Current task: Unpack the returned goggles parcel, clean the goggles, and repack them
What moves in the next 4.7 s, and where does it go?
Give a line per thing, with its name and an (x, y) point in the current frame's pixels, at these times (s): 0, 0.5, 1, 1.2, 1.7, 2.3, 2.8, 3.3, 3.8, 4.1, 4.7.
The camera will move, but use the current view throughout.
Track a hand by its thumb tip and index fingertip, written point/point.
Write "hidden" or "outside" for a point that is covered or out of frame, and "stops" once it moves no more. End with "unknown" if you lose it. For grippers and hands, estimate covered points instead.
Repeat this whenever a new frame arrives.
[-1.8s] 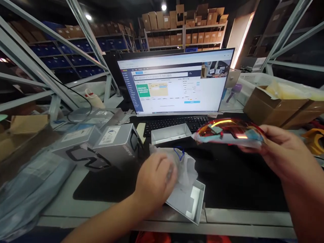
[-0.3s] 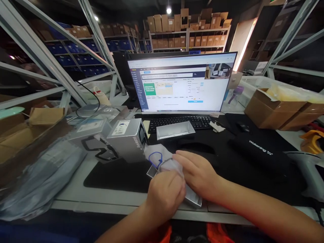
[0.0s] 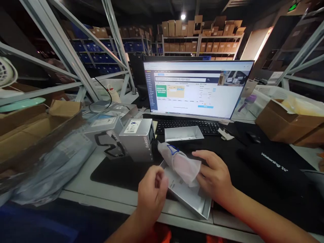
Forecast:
grey pouch with blue drawstring: (181, 164) (182, 158) (200, 147) (196, 150) (199, 151) (201, 151) (198, 151) (288, 147) (270, 167) (202, 158) (201, 150)
black zippered goggles case: (207, 155) (207, 155) hidden hidden hidden hidden hidden (206, 165) (206, 168) (197, 165) (199, 161)
left hand: (169, 175)/(169, 178) (189, 168)/(187, 173) (206, 174)/(190, 169) (205, 174)/(194, 184) (177, 161)/(167, 174) (184, 152)/(181, 157) (195, 146)/(196, 147) (190, 171)/(196, 172) (200, 188)/(204, 190) (196, 186)/(204, 178) (184, 179)/(192, 162)
right hand: (196, 167)/(192, 167) (204, 177)/(197, 182) (212, 152)/(207, 153) (208, 152)/(206, 154) (247, 146)/(239, 144) (259, 138)/(254, 133) (199, 160)/(192, 133) (283, 147)/(309, 136) (248, 168)/(273, 156) (209, 168)/(198, 153) (207, 166)/(200, 157)

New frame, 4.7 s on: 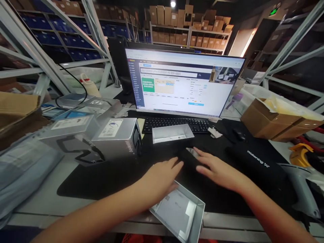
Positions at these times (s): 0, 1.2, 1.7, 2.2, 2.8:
grey pouch with blue drawstring: (191, 152) (213, 173) (202, 182) hidden hidden
black zippered goggles case: (189, 164) (210, 192) (208, 195) (196, 191) (206, 207)
left hand: (173, 185)/(182, 166) (188, 217)/(175, 162) (175, 205)/(179, 201) (170, 202)/(174, 202) (202, 215)/(199, 211)

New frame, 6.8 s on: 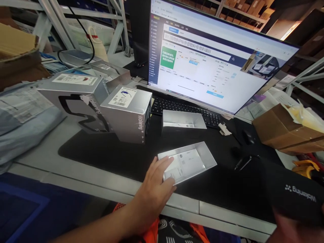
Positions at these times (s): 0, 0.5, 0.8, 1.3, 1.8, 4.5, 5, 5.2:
black zippered goggles case: hidden (289, 186) (262, 184) (198, 166) (181, 165) (206, 175) stops
silver inner box tray: (187, 163) (187, 163) (186, 162) (177, 169) (182, 169) (207, 192) stops
silver box sleeve with goggles print: (78, 103) (78, 103) (78, 103) (78, 103) (78, 103) (146, 210) stops
small white sticker scrap: (87, 100) (87, 100) (87, 100) (87, 100) (87, 100) hidden (140, 188) (142, 188)
left hand: (170, 185)/(171, 188) (181, 198)/(171, 186) (169, 184)/(175, 183) (169, 191)/(158, 157) (164, 190)/(157, 157) (104, 234)/(96, 191) outside/(110, 191) (126, 242)/(111, 191)

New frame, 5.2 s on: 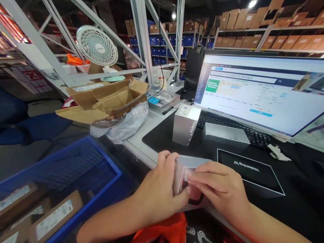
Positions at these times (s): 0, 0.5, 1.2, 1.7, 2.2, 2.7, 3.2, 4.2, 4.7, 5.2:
silver box sleeve with goggles print: (195, 181) (193, 181) (191, 179) (193, 180) (195, 182) (195, 180) (190, 178) (188, 175) (186, 171) (185, 171)
small white sticker scrap: (187, 175) (186, 175) (188, 171) (190, 176) (192, 184) (201, 173) (193, 171) (194, 168) (196, 164) (194, 167)
left hand: (187, 188)/(179, 157) (185, 186)/(178, 158) (185, 182)/(180, 156) (184, 185)/(179, 158) (186, 188)/(180, 159) (179, 179)/(176, 157) (181, 179)/(176, 157) (177, 172)/(174, 156) (173, 168)/(172, 155) (173, 167)/(172, 155)
right hand: (196, 177)/(188, 178) (192, 177)/(186, 181) (189, 174)/(187, 174) (193, 176)/(192, 183) (195, 183)/(196, 193) (206, 179)/(203, 180) (191, 171)/(188, 173) (187, 163)/(181, 167) (183, 160)/(179, 161) (185, 162)/(179, 164)

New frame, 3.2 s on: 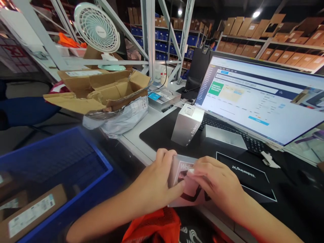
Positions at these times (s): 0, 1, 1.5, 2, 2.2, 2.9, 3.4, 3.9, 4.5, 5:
silver box sleeve with goggles print: (191, 181) (181, 172) (176, 166) (176, 164) (175, 163) (173, 164) (170, 164) (171, 163) stops
small white sticker scrap: (190, 172) (184, 165) (183, 159) (181, 160) (184, 158) (172, 154) (171, 155) (172, 157) (169, 155) (160, 131)
left hand: (182, 181)/(178, 158) (178, 174)/(175, 156) (174, 170)/(173, 155) (174, 169)/(172, 155) (173, 169)/(172, 155) (174, 170)/(173, 155) (173, 167)/(172, 153) (173, 168)/(172, 154) (171, 167)/(170, 155) (171, 164)/(170, 153)
right hand: (195, 174)/(192, 176) (190, 165)/(184, 169) (186, 162)/(182, 163) (187, 163)/(181, 166) (186, 163)/(183, 162) (177, 159)/(171, 157) (176, 158)/(170, 158) (180, 158)/(171, 160) (177, 157)/(169, 159) (175, 158)/(169, 157)

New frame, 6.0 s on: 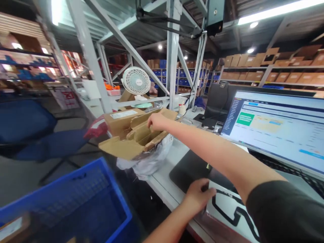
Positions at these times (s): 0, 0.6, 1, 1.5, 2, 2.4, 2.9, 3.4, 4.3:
silver box sleeve with goggles print: (234, 213) (235, 213) (235, 213) (235, 213) (235, 213) (235, 213) (235, 213) (235, 213) (241, 214)
left hand: (215, 190)/(213, 195) (194, 173)/(201, 179) (187, 175)/(192, 181) (190, 177)/(194, 182) (191, 177)/(197, 185) (176, 175)/(174, 171) (155, 155)/(158, 155) (153, 154)/(155, 154) (206, 222)/(205, 177)
right hand: (154, 131)/(150, 128) (150, 127)/(151, 127) (150, 132)/(151, 127) (161, 130)/(152, 129) (158, 131)/(149, 126) (159, 142)/(150, 137) (158, 144)/(156, 135) (162, 144)/(156, 136) outside

